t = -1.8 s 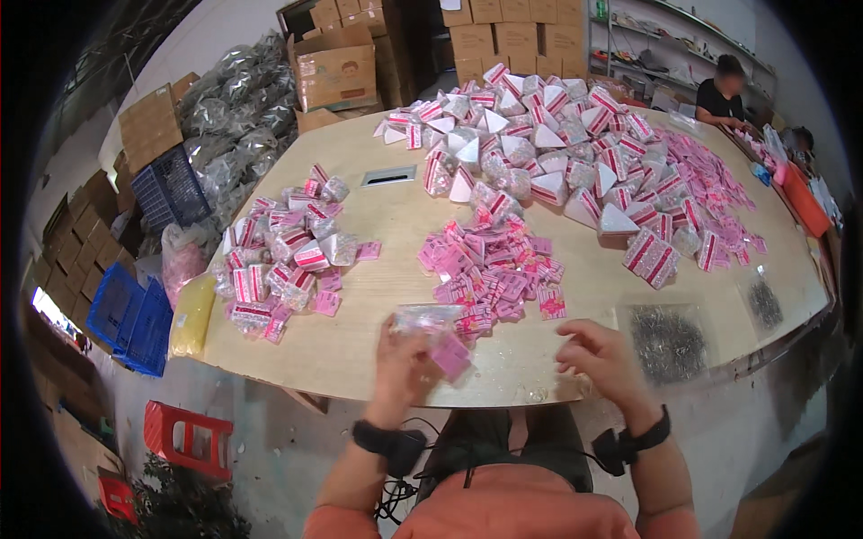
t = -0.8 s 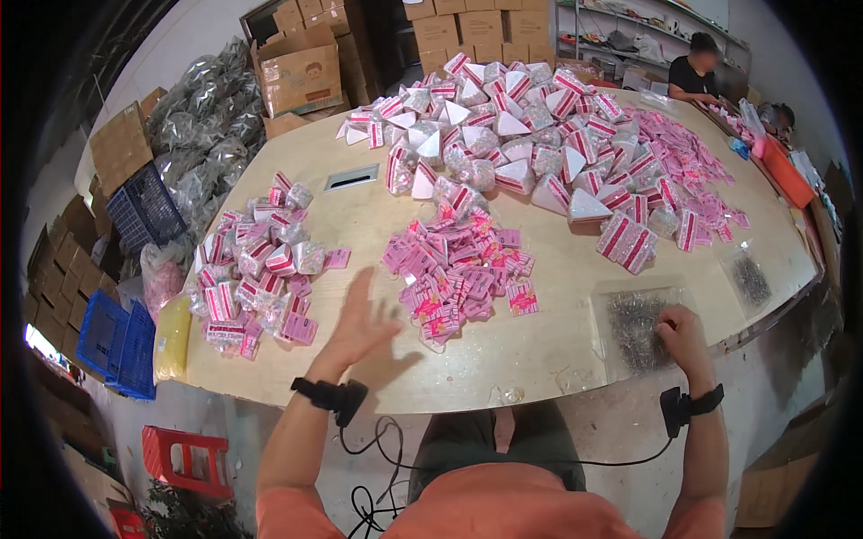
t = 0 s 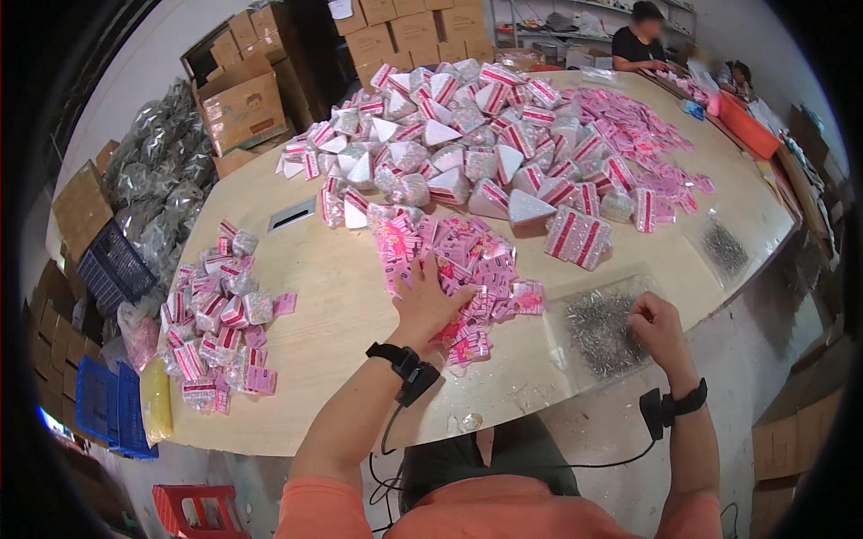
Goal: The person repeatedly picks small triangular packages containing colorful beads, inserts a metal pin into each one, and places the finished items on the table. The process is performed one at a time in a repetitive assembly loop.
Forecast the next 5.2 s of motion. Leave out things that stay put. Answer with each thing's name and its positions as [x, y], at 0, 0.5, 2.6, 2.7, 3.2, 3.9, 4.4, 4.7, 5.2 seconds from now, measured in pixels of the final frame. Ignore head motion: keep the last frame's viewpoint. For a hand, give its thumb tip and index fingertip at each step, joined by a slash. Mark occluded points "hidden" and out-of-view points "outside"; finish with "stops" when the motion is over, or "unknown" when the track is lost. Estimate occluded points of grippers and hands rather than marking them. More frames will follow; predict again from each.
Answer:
pink card tag: hidden hidden [451, 313] [449, 316] [436, 359] [479, 395] [474, 410] [473, 418] [499, 447]
small metal pin: hidden hidden hidden hidden [504, 393] [476, 358] [464, 384] [463, 383] [458, 396]
left hand: [472, 293]/[426, 256] [446, 367]/[437, 334] [453, 349]/[475, 321] [457, 346]/[472, 313] [435, 385]/[456, 337] [482, 427]/[480, 379] [461, 387]/[456, 389] [460, 389]/[454, 390] [462, 430]/[483, 370]
right hand: [635, 317]/[638, 320] [638, 311]/[637, 311] [547, 378]/[546, 381] [550, 377]/[549, 380] [521, 376]/[520, 375] [497, 365]/[496, 361] [481, 377]/[479, 379] [471, 382]/[468, 386] [466, 404]/[465, 410]

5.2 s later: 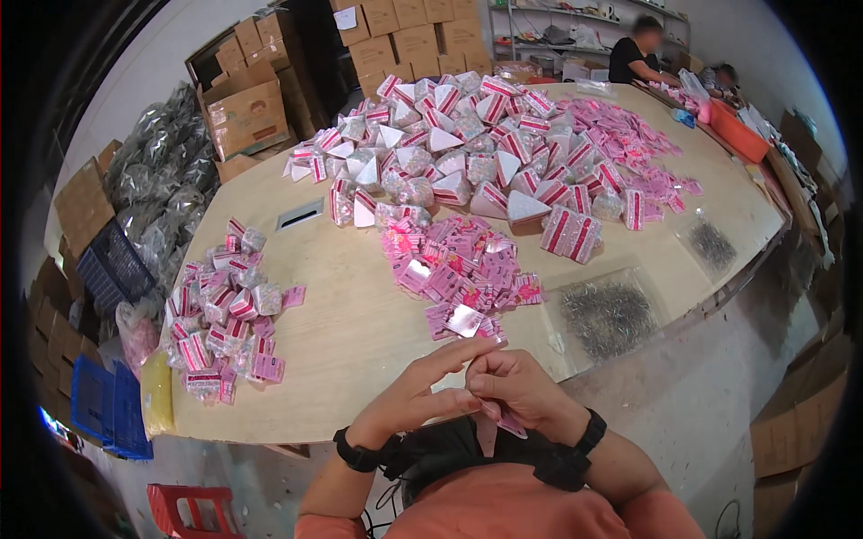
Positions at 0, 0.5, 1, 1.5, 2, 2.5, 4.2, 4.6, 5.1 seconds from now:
triangular cake-slice package with beads: [390, 216] [390, 216] [390, 216] [390, 216] [384, 217] [387, 223] [407, 326] [360, 347] [358, 351]
pink card tag: [506, 419] [504, 417] [513, 411] [520, 406] [527, 402] [530, 404] hidden hidden hidden
small metal pin: [465, 372] [459, 385] hidden hidden hidden hidden [471, 361] [388, 382] [375, 371]
left hand: [472, 398]/[488, 346] [454, 386]/[451, 380] [455, 374]/[451, 382] [425, 349]/[426, 362] [376, 221]/[367, 212] [383, 224]/[370, 207] [417, 356]/[396, 324] [380, 373]/[353, 345] [379, 377]/[348, 348]
right hand: [473, 378]/[472, 385] [465, 380]/[466, 386] [458, 389]/[462, 371] [469, 377]/[469, 368] [502, 362]/[493, 360] [511, 375]/[500, 373] [479, 364]/[472, 358] [399, 389]/[386, 370] [390, 385]/[376, 368]

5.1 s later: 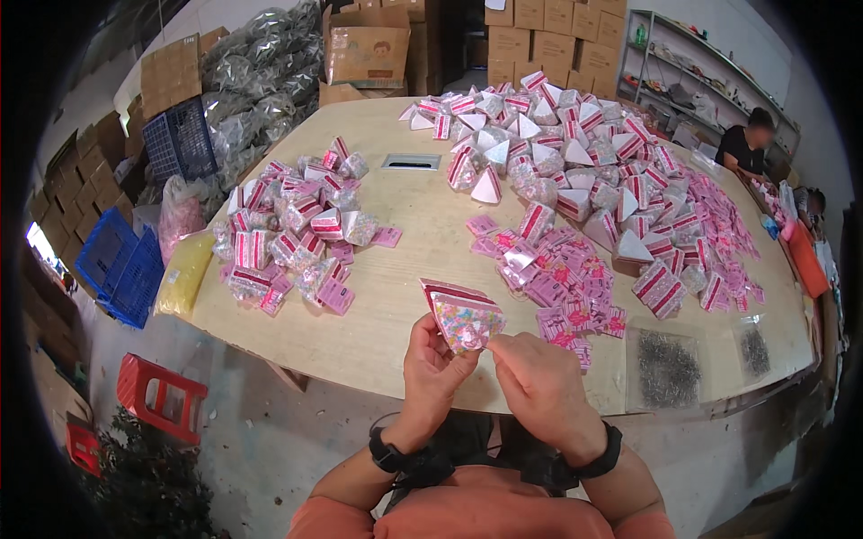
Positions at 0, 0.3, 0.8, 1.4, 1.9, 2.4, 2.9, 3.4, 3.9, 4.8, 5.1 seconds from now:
triangular cake-slice package with beads: [464, 317] [464, 317] [474, 320] [471, 319] [477, 316] [479, 296] stops
left hand: [479, 350]/[451, 309] [480, 350]/[449, 310] [488, 350]/[455, 310] [483, 349]/[452, 311] [467, 336]/[453, 319] [524, 404]/[516, 393] [513, 393]/[506, 390] [528, 407]/[536, 363] [519, 411]/[508, 391] [510, 383]/[507, 392] [463, 299]/[444, 283]
right hand: [496, 362]/[492, 341] [501, 361]/[497, 339] [513, 359]/[513, 346] [518, 350]/[513, 342] [545, 357]/[536, 360] [528, 403]/[524, 394] [539, 389]/[531, 368] [533, 386]/[521, 332] [523, 389]/[507, 370] [524, 400]/[523, 389] [535, 386]/[538, 370]

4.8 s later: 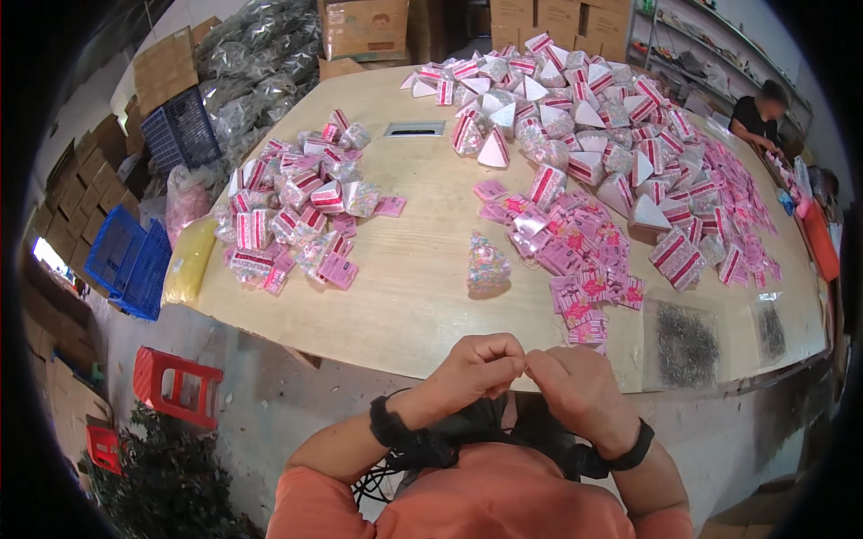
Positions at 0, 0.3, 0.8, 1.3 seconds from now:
triangular cake-slice package with beads: [487, 265] [487, 265] [498, 274] [443, 282]
left hand: [521, 359]/[518, 369] [471, 269]/[451, 253] [503, 299]/[479, 253] [469, 315]/[418, 259]
right hand: [535, 378]/[534, 366] [548, 363]/[551, 346] [550, 341]/[551, 325] [488, 331]/[487, 316]

